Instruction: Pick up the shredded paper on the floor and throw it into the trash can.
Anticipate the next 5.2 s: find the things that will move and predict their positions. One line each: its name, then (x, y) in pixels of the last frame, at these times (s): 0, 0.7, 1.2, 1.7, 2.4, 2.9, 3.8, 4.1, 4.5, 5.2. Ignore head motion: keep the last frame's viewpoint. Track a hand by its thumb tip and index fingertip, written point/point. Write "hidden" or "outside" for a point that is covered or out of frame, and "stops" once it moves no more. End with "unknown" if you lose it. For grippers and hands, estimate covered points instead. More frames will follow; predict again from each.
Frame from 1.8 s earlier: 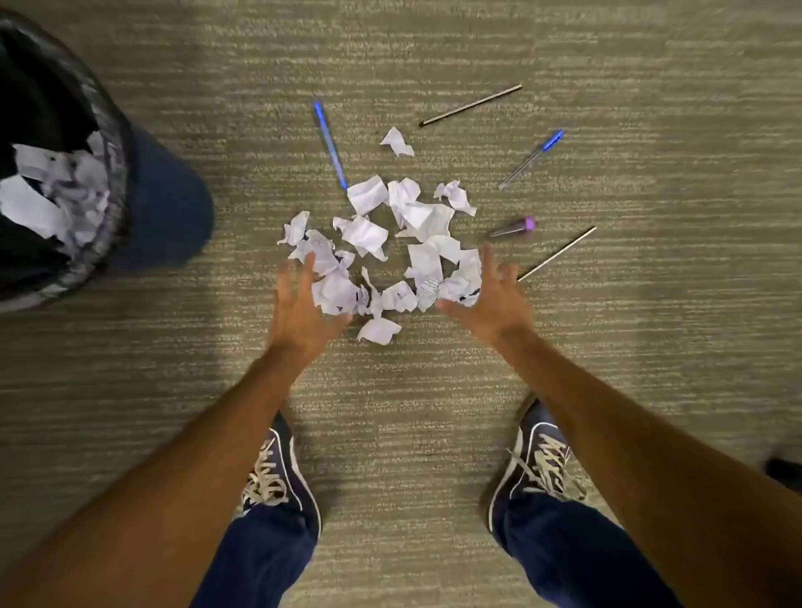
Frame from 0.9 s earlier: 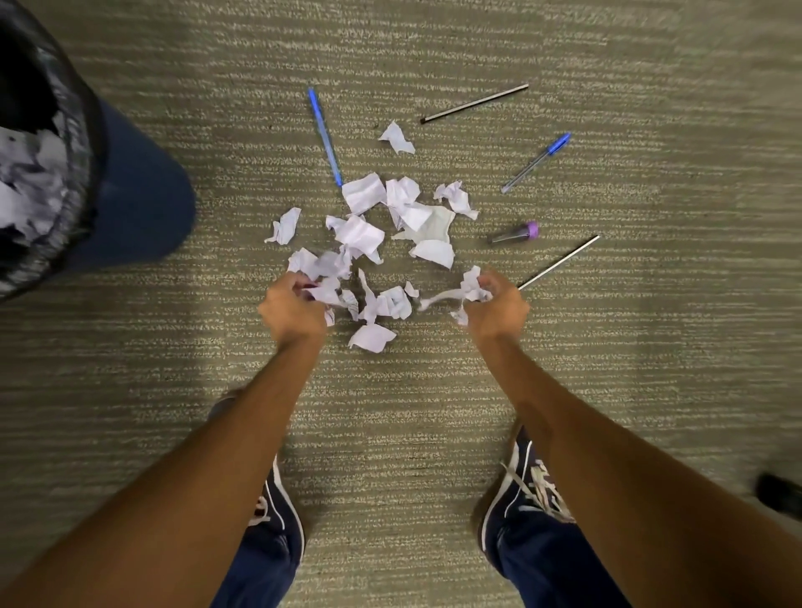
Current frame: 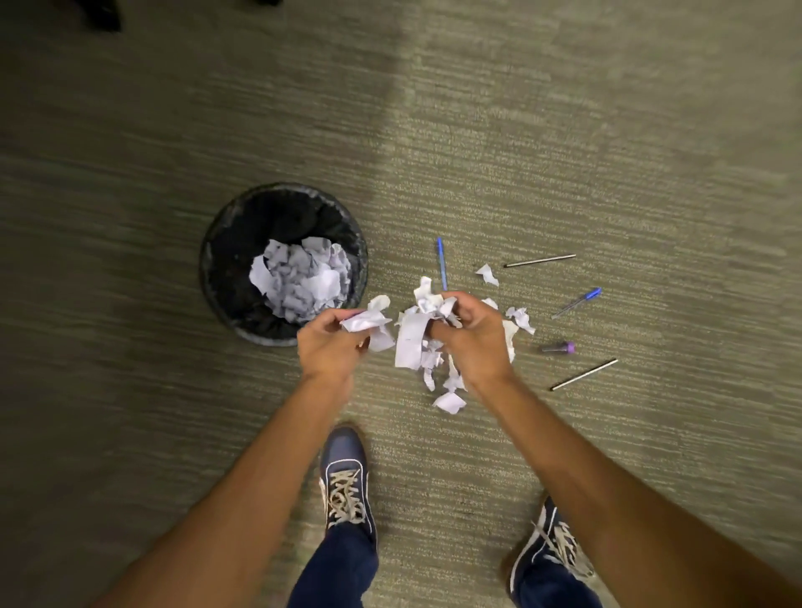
bunch of white paper scraps: (368, 321) (269, 286) hidden hidden hidden hidden hidden hidden hidden hidden
bunch of white paper scraps: (422, 320) (296, 275) (291, 273) hidden hidden hidden hidden hidden hidden hidden
bunch of white paper scraps: (429, 344) (429, 344) (429, 344) (429, 344) (429, 344) (426, 343) (398, 330) (298, 303) (241, 276) hidden
bunch of white paper scraps: (509, 330) (509, 330) (509, 330) (509, 330) (509, 330) (468, 319) (472, 332) (379, 297) (281, 269) (280, 263)
left hand: (378, 330)/(366, 317) (259, 271)/(269, 277) (246, 240)/(251, 240) (386, 352)/(371, 315) (444, 365)/(413, 305) (431, 358)/(425, 328) (425, 334)/(403, 323) (330, 305)/(305, 294) (260, 268)/(249, 268) (239, 225)/(235, 219)
right hand: (427, 331)/(431, 302) (304, 280)/(304, 262) (301, 251)/(296, 241) (469, 343)/(459, 330) (491, 346)/(525, 301) (471, 332)/(475, 302) (478, 330)/(481, 315) (376, 293)/(380, 284) (288, 259)/(297, 253) (302, 223)/(301, 231)

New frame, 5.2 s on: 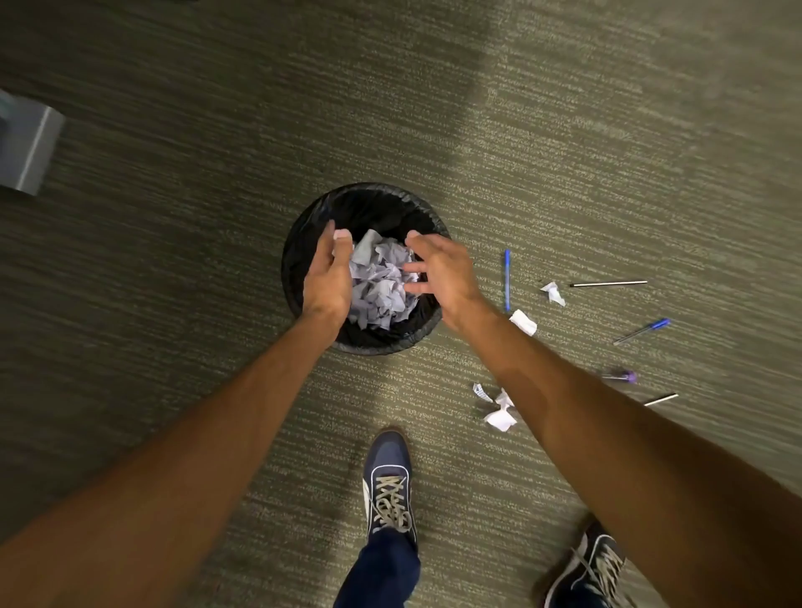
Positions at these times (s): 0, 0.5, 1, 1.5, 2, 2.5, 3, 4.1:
white paper scraps: (500, 420) (500, 420) (500, 420) (491, 402) (497, 399) (498, 371) (372, 291) (375, 263)
bunch of white paper scraps: (504, 400) (504, 400) (504, 400) (508, 386) (537, 396) (560, 359) (433, 285) hidden
left hand: (344, 230)/(331, 220) (509, 359)/(468, 306) (532, 453)/(494, 383) (483, 410)/(486, 385) (500, 403)/(495, 398) (516, 373)/(497, 380) (366, 282)/(374, 288) (460, 314)/(440, 296)
right hand: (411, 235)/(403, 242) (578, 343)/(575, 337) (548, 436)/(562, 391) (532, 414)/(504, 386) (539, 405)/(542, 388) (574, 378)/(580, 361) (429, 293)/(439, 277) (528, 306)/(521, 281)

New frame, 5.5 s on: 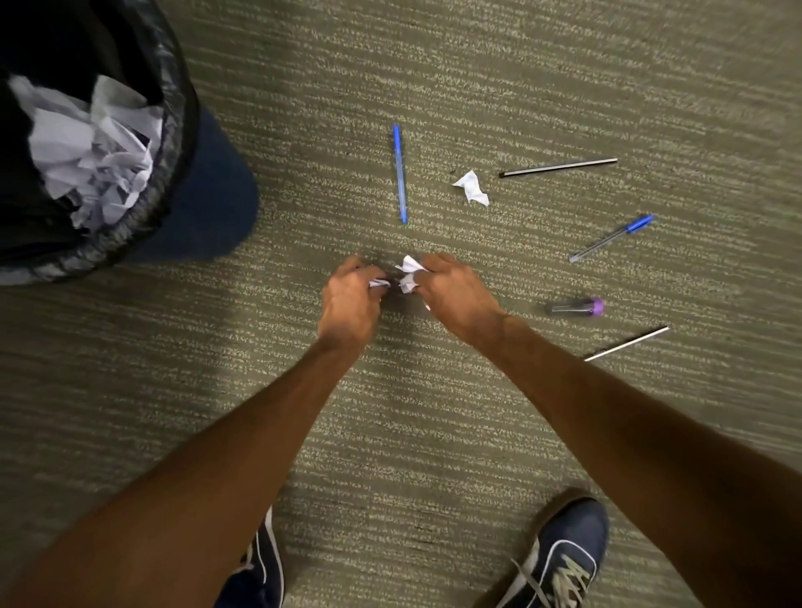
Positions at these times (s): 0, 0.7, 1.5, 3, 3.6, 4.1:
small white paper scraps: (378, 285) (264, 246) outside hidden hidden hidden
bunch of white paper scraps: (411, 275) (376, 206) (94, 115) (105, 188) stops
small white paper scrap: (471, 188) (471, 188) (471, 188) (465, 191) (331, 98) (61, 117)
left hand: (377, 284)/(380, 271) (266, 241)/(256, 212) outside (398, 249)/(379, 193) (294, 165)/(244, 56) outside
right hand: (415, 290)/(418, 283) (364, 221)/(365, 211) (14, 109)/(54, 93) (474, 189)/(465, 176) (334, 116)/(345, 93) (62, 140)/(45, 109)

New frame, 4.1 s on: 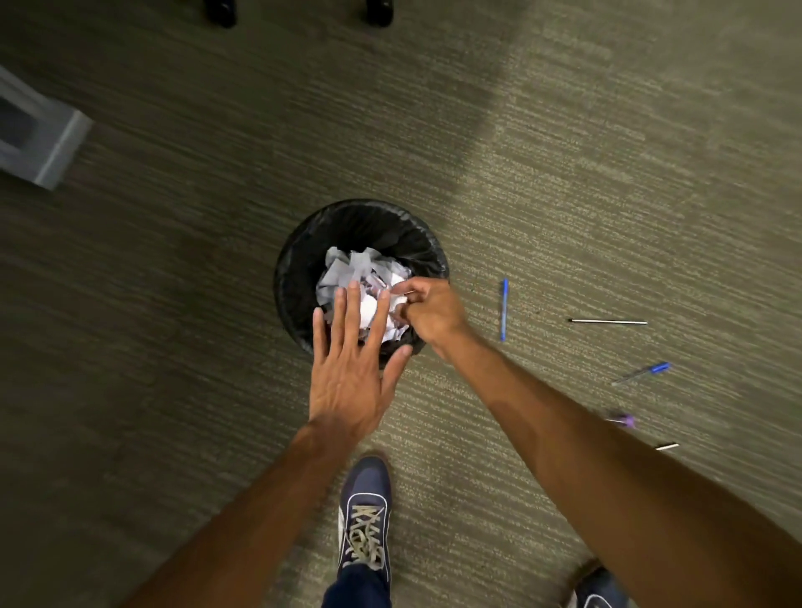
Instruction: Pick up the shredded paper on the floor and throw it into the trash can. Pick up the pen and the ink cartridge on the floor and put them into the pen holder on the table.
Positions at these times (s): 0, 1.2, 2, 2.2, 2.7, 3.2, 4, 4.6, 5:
black and silver pencil: (665, 446) (665, 446) (597, 425) (558, 381) (527, 364) (558, 371) (563, 396) (607, 428) outside
black and silver pencil: (608, 321) (608, 321) (608, 321) (608, 321) (604, 317) (564, 376) (560, 396) (597, 426) outside
clear tube with purple cap: (620, 420) (620, 420) (620, 420) (620, 420) (620, 420) (618, 419) (615, 418) (706, 460) outside
left hand: (402, 345)/(379, 294) (600, 447)/(595, 403) (588, 410)/(596, 417) (554, 371)/(559, 377) (523, 364)/(531, 355) (560, 375)/(555, 361) (557, 390)/(563, 382) (597, 414)/(605, 410) outside/(781, 562)
right hand: (404, 314)/(393, 296) (638, 461)/(632, 461) (591, 437)/(586, 434) (595, 387)/(588, 397) (602, 318)/(604, 321) (570, 385)/(567, 386) (612, 411)/(631, 415) (713, 470)/(715, 428) outside

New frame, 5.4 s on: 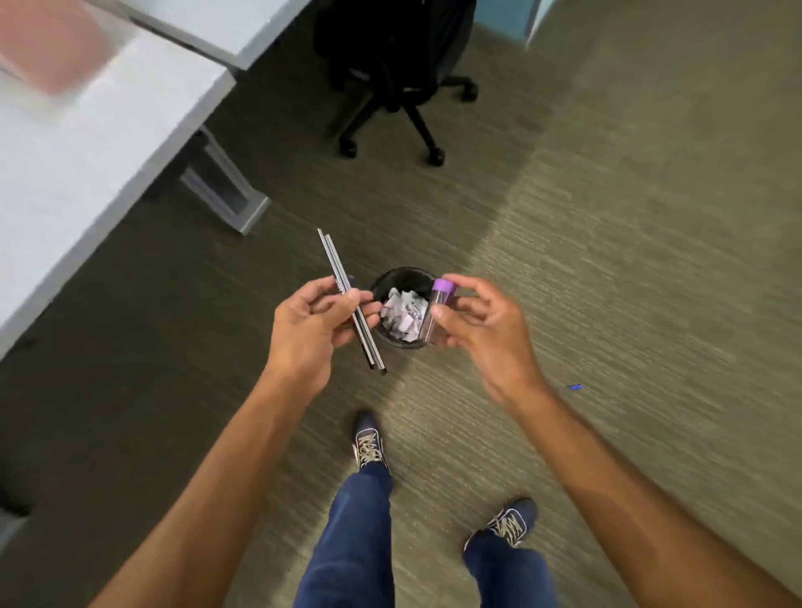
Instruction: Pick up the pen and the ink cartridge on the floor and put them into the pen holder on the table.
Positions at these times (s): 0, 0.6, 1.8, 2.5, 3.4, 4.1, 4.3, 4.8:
black and silver pencil: (347, 300) outside outside outside outside outside outside outside
black and silver pencil: (356, 303) outside outside outside outside outside outside outside
clear tube with purple cap: (436, 311) (123, 154) outside outside outside stops
left hand: (355, 296)/(350, 282) (2, 199)/(2, 187) outside outside outside outside outside outside
right hand: (434, 313)/(441, 282) (117, 154)/(130, 102) outside outside outside outside outside outside

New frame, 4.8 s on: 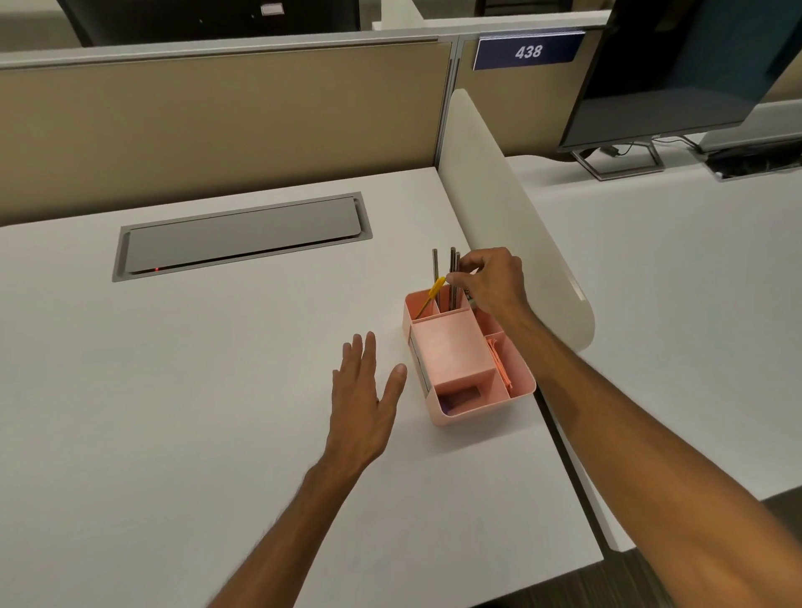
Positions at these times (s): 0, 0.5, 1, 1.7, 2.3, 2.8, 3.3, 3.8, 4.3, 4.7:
left hand: (402, 369)/(369, 331) (395, 371)/(362, 329) (381, 393)/(348, 338) outside/(459, 563) outside outside outside outside outside outside
right hand: (447, 276)/(456, 270) (460, 273)/(466, 257) (448, 325)/(452, 302) outside outside outside outside outside outside outside

